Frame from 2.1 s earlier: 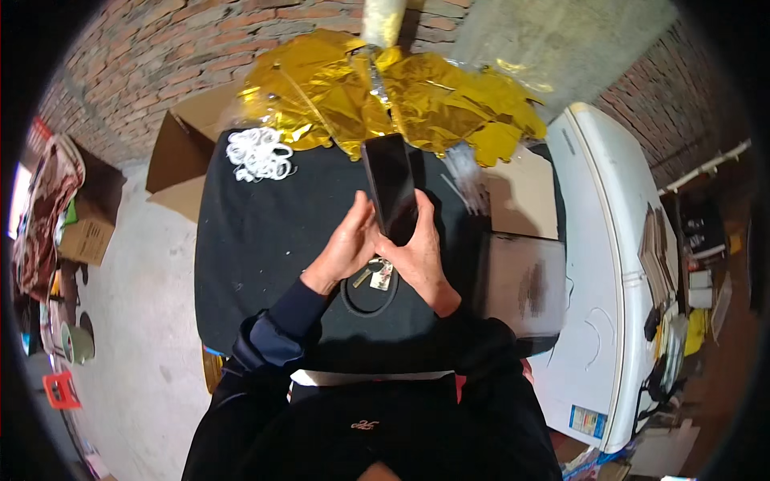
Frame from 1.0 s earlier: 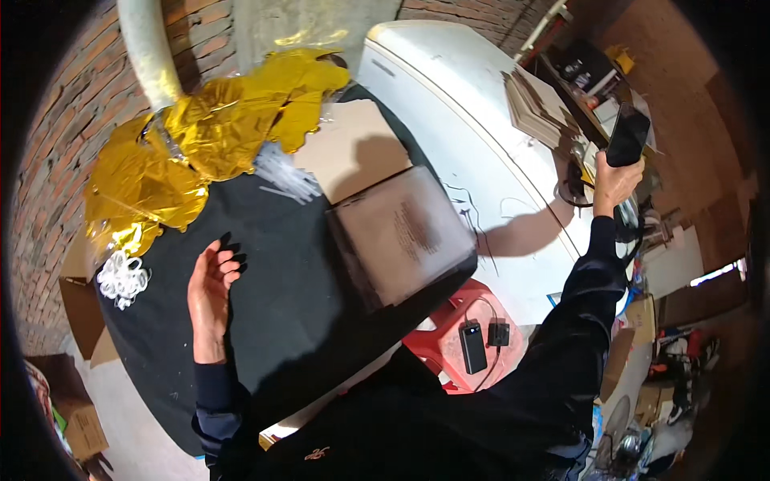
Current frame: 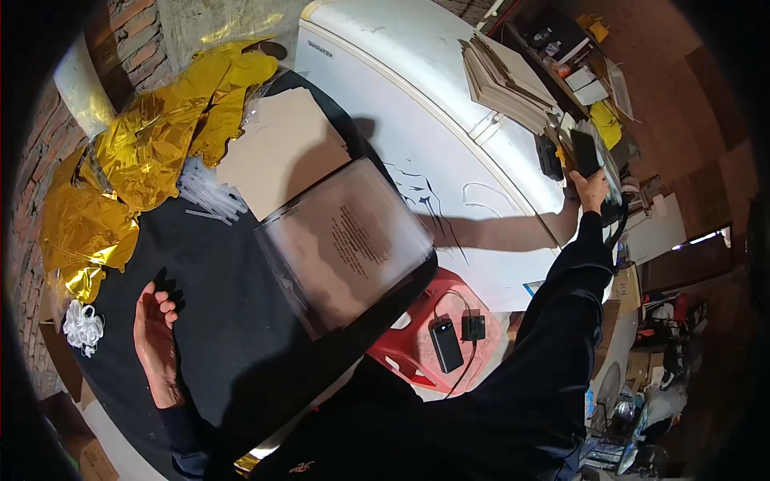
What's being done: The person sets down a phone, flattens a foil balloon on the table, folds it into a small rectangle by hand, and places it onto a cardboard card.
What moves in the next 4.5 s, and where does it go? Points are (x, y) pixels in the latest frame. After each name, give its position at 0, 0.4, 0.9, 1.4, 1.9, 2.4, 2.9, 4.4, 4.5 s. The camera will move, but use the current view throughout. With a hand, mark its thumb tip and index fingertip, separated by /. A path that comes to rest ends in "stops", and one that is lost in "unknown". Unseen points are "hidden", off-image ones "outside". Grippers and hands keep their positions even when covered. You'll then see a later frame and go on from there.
gold foil letter A balloon: hidden hidden hidden hidden hidden (156, 147) (158, 142) (242, 290) (239, 300)
left hand: (137, 301)/(152, 281) (142, 295)/(160, 277) (152, 290)/(168, 272) (152, 287)/(159, 272) (159, 288)/(165, 275) (148, 240)/(148, 228) (167, 180)/(154, 162) (156, 136)/(146, 123) (152, 153)/(144, 129)
right hand: (572, 168)/(603, 164) (576, 158)/(595, 168) (322, 173)/(314, 162) (160, 221)/(140, 203) (167, 186)/(172, 180) (159, 166)/(176, 163) (151, 145)/(163, 140) (273, 403)/(263, 406) (276, 404)/(265, 410)

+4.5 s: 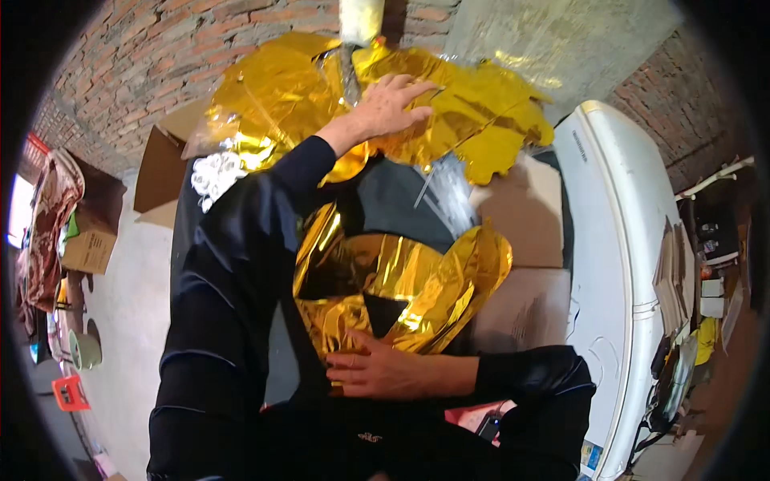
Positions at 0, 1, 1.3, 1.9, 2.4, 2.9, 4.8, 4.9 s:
gold foil letter A balloon: (395, 289) (344, 296) (350, 287) (325, 282) (257, 270) stops
gold foil letter balloon: hidden hidden hidden hidden hidden (500, 118) (671, 96) (676, 103)
left hand: (426, 116)/(429, 88) (258, 271)/(247, 246) (263, 244)/(253, 240) (212, 254)/(193, 240) (371, 324)/(381, 279) (375, 330)/(382, 282) (514, 182)/(502, 153) (516, 183)/(505, 154)
right hand: (359, 390)/(343, 386) (339, 384)/(329, 377) (336, 395)/(324, 388) (344, 393)/(326, 382) (378, 315)/(376, 304) (495, 164)/(493, 153) unknown

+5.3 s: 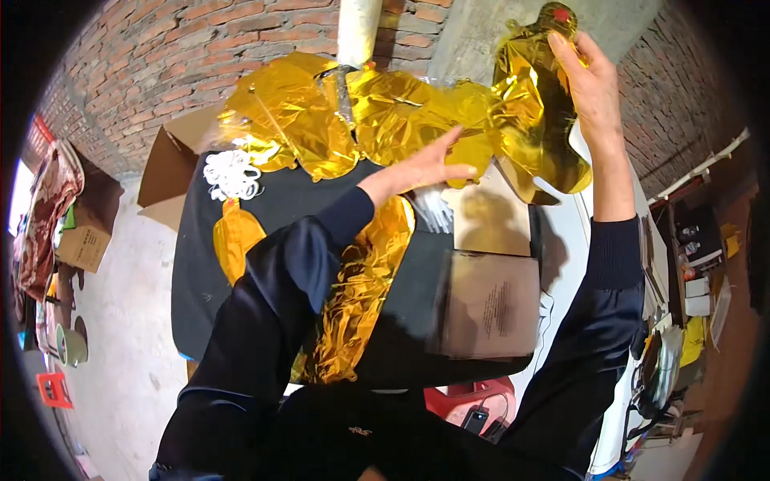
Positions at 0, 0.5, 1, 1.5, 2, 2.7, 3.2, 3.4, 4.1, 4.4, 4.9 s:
gold foil letter balloon: (539, 108) (331, 175) (341, 264) (348, 258) (334, 253) (327, 263) (323, 268) (320, 269) (325, 270) (327, 272) (320, 270)
left hand: (473, 172)/(460, 125) (304, 183)/(308, 150) (286, 246)/(274, 235) (312, 215)/(296, 209) (287, 198)/(277, 202) (339, 275)/(338, 240) (342, 282)/(339, 241) (341, 280)/(338, 239) (340, 286)/(340, 247) (330, 297)/(333, 254) (341, 305)/(341, 263)
right hand: (553, 36)/(548, 36) (278, 262)/(257, 249) (318, 376)/(301, 368) (333, 375)/(317, 365) (335, 367)/(316, 356) (335, 365)/(317, 352) (339, 367)/(319, 353) (336, 363)/(316, 352) (333, 356)/(318, 345) (334, 353)/(324, 343) (337, 373)/(326, 362)

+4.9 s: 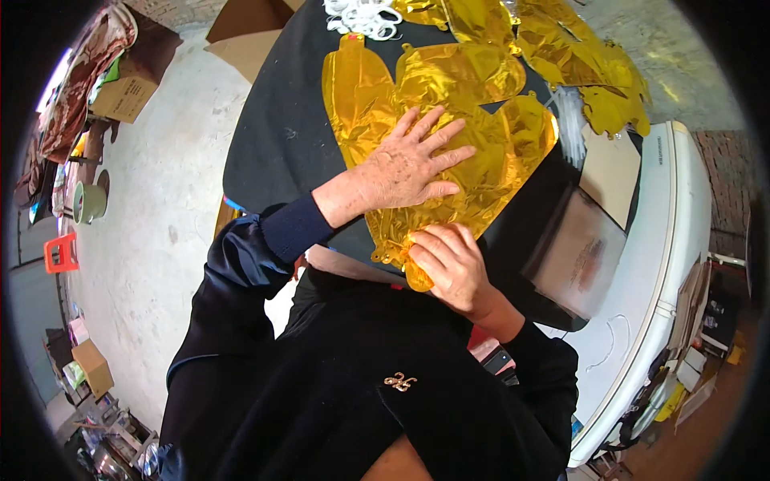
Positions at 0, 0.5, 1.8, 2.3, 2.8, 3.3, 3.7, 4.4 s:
gold foil letter balloon: (448, 144) (458, 139) (432, 103) stops
left hand: (455, 191)/(472, 147) (461, 183)/(471, 138) (445, 70)/(441, 33) (454, 21)/outside (449, 29)/(441, 8) (452, 37)/(448, 14) (463, 39)/(461, 14) (458, 44)/(457, 22)
right hand: (423, 265)/(417, 249) (431, 284)/(420, 259) (437, 23)/(458, 16) (449, 27)/(450, 25) (463, 11)/(471, 19) (476, 16)/(481, 15) (468, 12)/(471, 12) outside

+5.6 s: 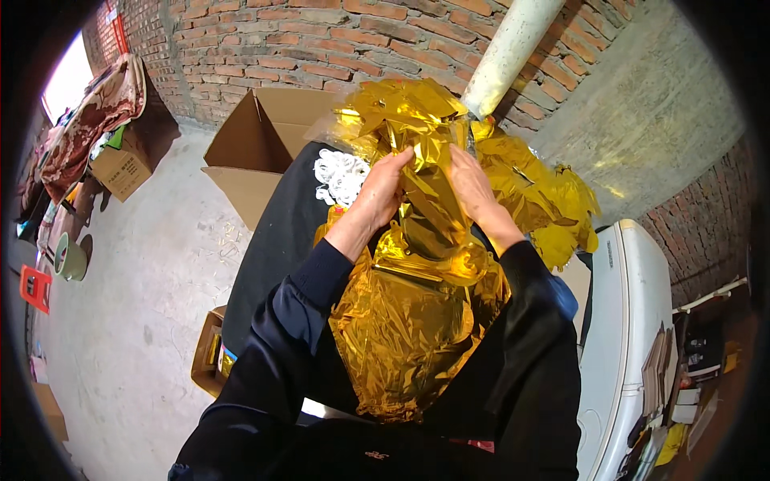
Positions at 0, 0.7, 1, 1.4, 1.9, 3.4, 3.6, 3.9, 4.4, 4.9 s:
gold foil letter balloon: (430, 186) (428, 165) (426, 201) (432, 255) (424, 340) (407, 326) (409, 328) (405, 328) (371, 345) (387, 320)
left hand: (411, 147)/(426, 153) (391, 118)/(406, 136) (415, 134)/(425, 139) (456, 196)/(460, 185) (457, 295)/(458, 285) (415, 323)/(419, 325) (412, 328)/(415, 331) (410, 328)/(415, 334) (364, 347)/(374, 347) (364, 349)/(366, 359)
right hand: (438, 168)/(436, 149) (429, 111)/(430, 101) (440, 120)/(427, 119) (502, 212)/(481, 206) (519, 266)/(472, 246) (439, 391)/(440, 388) (432, 392)/(435, 389) (422, 400)/(429, 392) (431, 322)/(416, 311) (447, 253)/(442, 245)

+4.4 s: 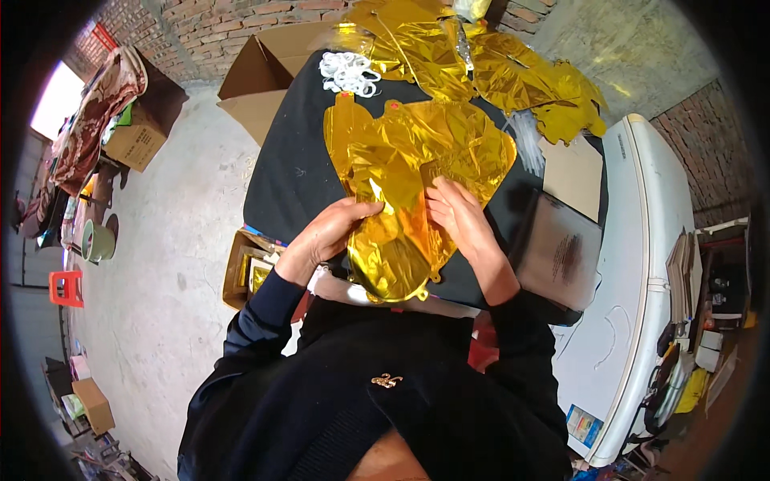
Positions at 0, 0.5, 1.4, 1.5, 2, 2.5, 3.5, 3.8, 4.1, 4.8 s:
gold foil letter balloon: (392, 222) (406, 199) (420, 192) (432, 193) (419, 185) stops
stack of gold foil balloons in clear wrap: (407, 43) (407, 43) (407, 43) (407, 43) (407, 43) (407, 43) (407, 43) (408, 41) (420, 39) (438, 47)
left hand: (380, 203)/(391, 208) (381, 211)/(384, 224) (382, 210)/(374, 171) (400, 222)/(398, 182) (413, 251)/(413, 210) (415, 252)/(415, 213) (336, 30)/(322, 31) (351, 15)/(340, 13) (371, 11)/(361, 1) (404, 30)/(394, 15)
right hand: (442, 178)/(430, 177) (456, 125)/(450, 121) (491, 134)/(504, 123) (495, 133)/(521, 116) (408, 68)/(431, 36) (393, 48)/(411, 29) (396, 68)/(420, 35) (385, 54)/(421, 31) (409, 52)/(431, 35) (440, 30)/(444, 25)

